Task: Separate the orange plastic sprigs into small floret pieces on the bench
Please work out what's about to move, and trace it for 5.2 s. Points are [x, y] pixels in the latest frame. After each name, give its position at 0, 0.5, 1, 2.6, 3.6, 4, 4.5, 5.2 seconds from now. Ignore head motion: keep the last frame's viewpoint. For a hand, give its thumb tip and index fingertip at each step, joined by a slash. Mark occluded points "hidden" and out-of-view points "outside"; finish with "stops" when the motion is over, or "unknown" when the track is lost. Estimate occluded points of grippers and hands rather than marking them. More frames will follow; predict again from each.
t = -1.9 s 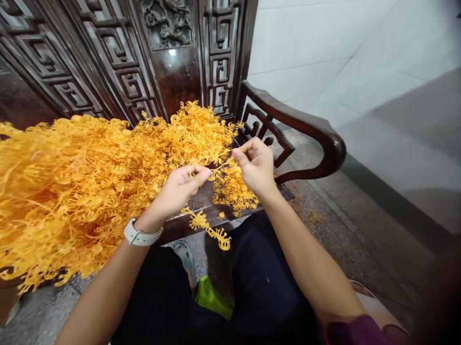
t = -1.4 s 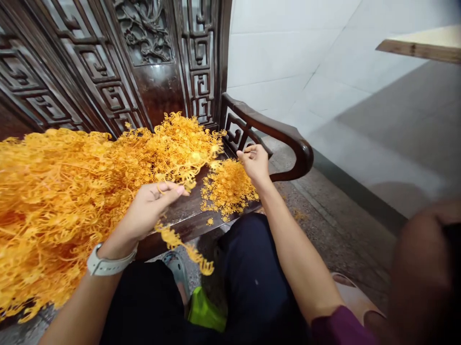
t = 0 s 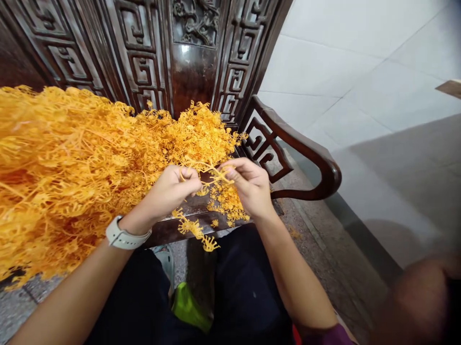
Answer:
orange plastic sprig: [203, 186] [209, 195] [190, 192] [160, 197] [212, 177] [220, 181] [199, 190] [212, 187]
left hand: [199, 187]/[190, 196] [216, 201]/[196, 211] [205, 171]/[191, 185] [164, 138]/[170, 138] [212, 181]/[208, 189] [219, 186]/[215, 197] [203, 187]/[202, 196] [212, 192]/[202, 204]
right hand: [222, 171]/[222, 170] [258, 155]/[262, 160] [260, 173]/[257, 168] [219, 200]/[221, 204] [246, 154]/[248, 158] [261, 145]/[259, 152] [224, 214]/[220, 214] [237, 166]/[237, 179]

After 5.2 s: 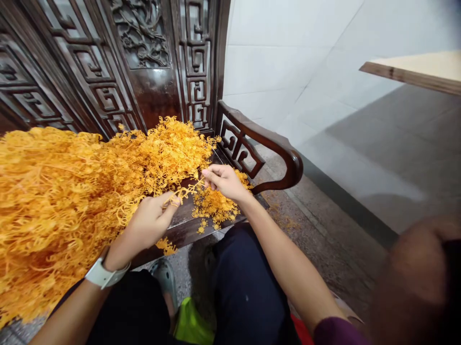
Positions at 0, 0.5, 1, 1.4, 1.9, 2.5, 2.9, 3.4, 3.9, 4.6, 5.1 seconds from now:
orange plastic sprig: [180, 196] [185, 195] [188, 199] [170, 198] [170, 194] [178, 200] [186, 204] [196, 220] [164, 219] [161, 212] [174, 187]
left hand: [179, 201]/[172, 214] [177, 203]/[179, 205] [183, 209]/[187, 215] [162, 204]/[167, 209] [163, 201]/[164, 207] [168, 205]/[169, 211] [177, 211]/[178, 217] [189, 220]/[191, 230] [147, 174]/[150, 180] [158, 181]/[154, 179] [169, 192]/[165, 203]
right hand: [199, 172]/[205, 184] [199, 159]/[203, 175] [216, 142]/[215, 155] [195, 196]/[208, 199] [197, 204]/[202, 207] [205, 181]/[198, 173] [201, 175]/[205, 179] [249, 150]/[241, 154] [204, 208]/[201, 207] [158, 203]/[164, 202] [190, 170]/[196, 168]

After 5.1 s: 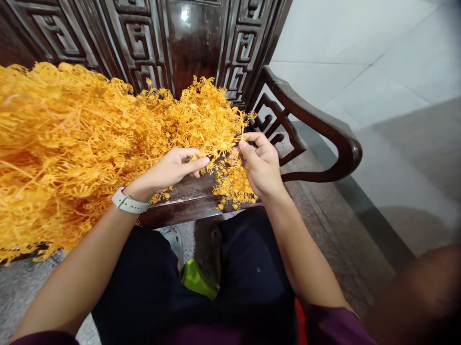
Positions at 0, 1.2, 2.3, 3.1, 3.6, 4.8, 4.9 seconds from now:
orange plastic sprig: [215, 157] [215, 188] [265, 174] [254, 176] [236, 208] [256, 183] [256, 179]
left hand: [212, 161]/[203, 173] [212, 147]/[207, 162] [222, 183]/[215, 188] [247, 156]/[242, 145] [220, 149]/[209, 154] [230, 170]/[225, 169] [242, 169]/[236, 160]
right hand: [238, 140]/[241, 140] [216, 170]/[216, 173] [288, 136]/[285, 135] [262, 150]/[258, 156] [252, 168]/[248, 173] [286, 139]/[280, 147] [282, 143]/[274, 145]

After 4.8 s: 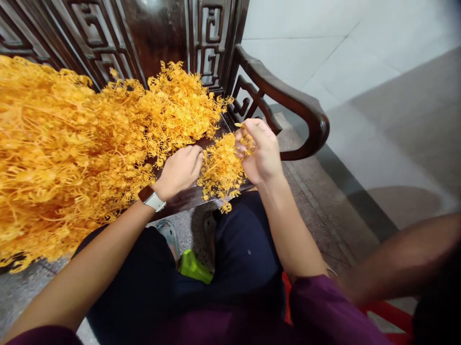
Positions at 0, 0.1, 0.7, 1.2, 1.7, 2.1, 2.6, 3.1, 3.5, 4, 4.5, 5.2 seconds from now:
orange plastic sprig: [227, 168] [225, 163] [207, 171] [196, 172] [202, 186] [211, 185] [218, 160] [233, 165] [214, 171] [190, 161] [190, 153] [176, 172]
left hand: [205, 158]/[203, 158] [212, 155]/[208, 147] [206, 151]/[200, 154] [197, 144]/[190, 152] [197, 152]/[186, 159] [175, 143]/[167, 150] [196, 159]/[195, 165] [203, 176]/[206, 174] [183, 128]/[205, 143] [187, 154]/[181, 148] [161, 138]/[173, 133] [191, 143]/[190, 147]
right hand: [247, 119]/[246, 128] [242, 123]/[238, 127] [212, 142]/[210, 129] [195, 161]/[194, 161] [199, 162]/[197, 167] [213, 158]/[212, 163] [254, 111]/[238, 130] [258, 111]/[236, 133] [240, 119]/[216, 127] [227, 122]/[214, 124] [224, 129]/[222, 140] [208, 142]/[211, 146]

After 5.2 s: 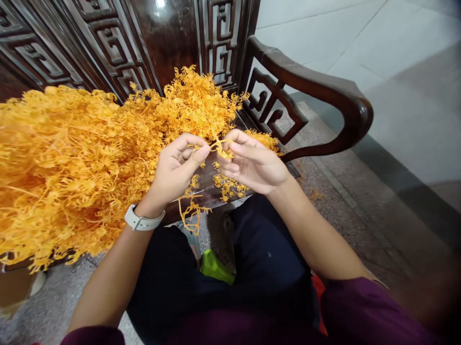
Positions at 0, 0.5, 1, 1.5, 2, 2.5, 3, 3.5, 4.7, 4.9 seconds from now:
orange plastic sprig: [198, 177] [205, 175] [202, 195] [203, 194] [213, 184] [212, 179] [212, 177] [210, 176] [183, 176] [180, 173]
left hand: [211, 148]/[210, 151] [222, 165]/[220, 171] [215, 155]/[208, 171] [211, 150]/[203, 171] [211, 141]/[211, 159] [212, 145]/[214, 154] [212, 143]/[205, 152] [202, 144]/[204, 155] [168, 128]/[173, 140] [169, 129]/[175, 141]
right hand: [230, 146]/[232, 148] [223, 147]/[228, 157] [226, 139]/[237, 163] [236, 130]/[240, 153] [225, 143]/[222, 149] [222, 143]/[212, 137] [215, 150]/[219, 150] [213, 159]/[208, 153] [240, 163]/[231, 158] [239, 164]/[232, 156]

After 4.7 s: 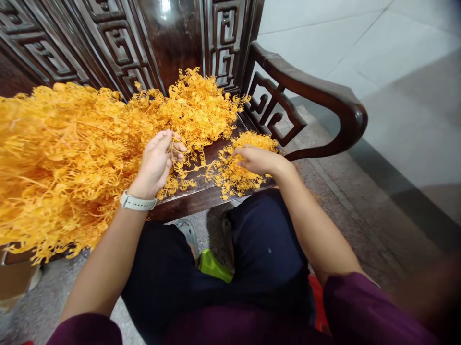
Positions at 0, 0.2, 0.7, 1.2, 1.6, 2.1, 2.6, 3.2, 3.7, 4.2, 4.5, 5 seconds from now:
orange plastic sprig: [186, 172] [183, 170] [186, 174] [198, 179] [204, 176] [205, 179] [206, 186] [206, 190] [190, 183] [209, 174] [217, 173] [223, 166]
left hand: [173, 125]/[177, 137] [174, 126]/[179, 138] [174, 123]/[182, 138] [182, 129]/[192, 134] [201, 144]/[195, 129] [222, 149]/[212, 156] [215, 161]/[208, 164] [206, 173]/[198, 177] [185, 129]/[187, 139] [198, 145]/[188, 141] [216, 154]/[198, 146] [199, 141]/[190, 136]
right hand: [241, 162]/[232, 158] [240, 163]/[233, 155] [225, 166]/[221, 160] [201, 180]/[199, 171] [202, 169]/[206, 173] [220, 151]/[220, 154] [223, 151]/[228, 165] [245, 165]/[247, 179] [229, 151]/[229, 152] [234, 161]/[234, 159] [212, 170]/[219, 169] [224, 143]/[221, 153]

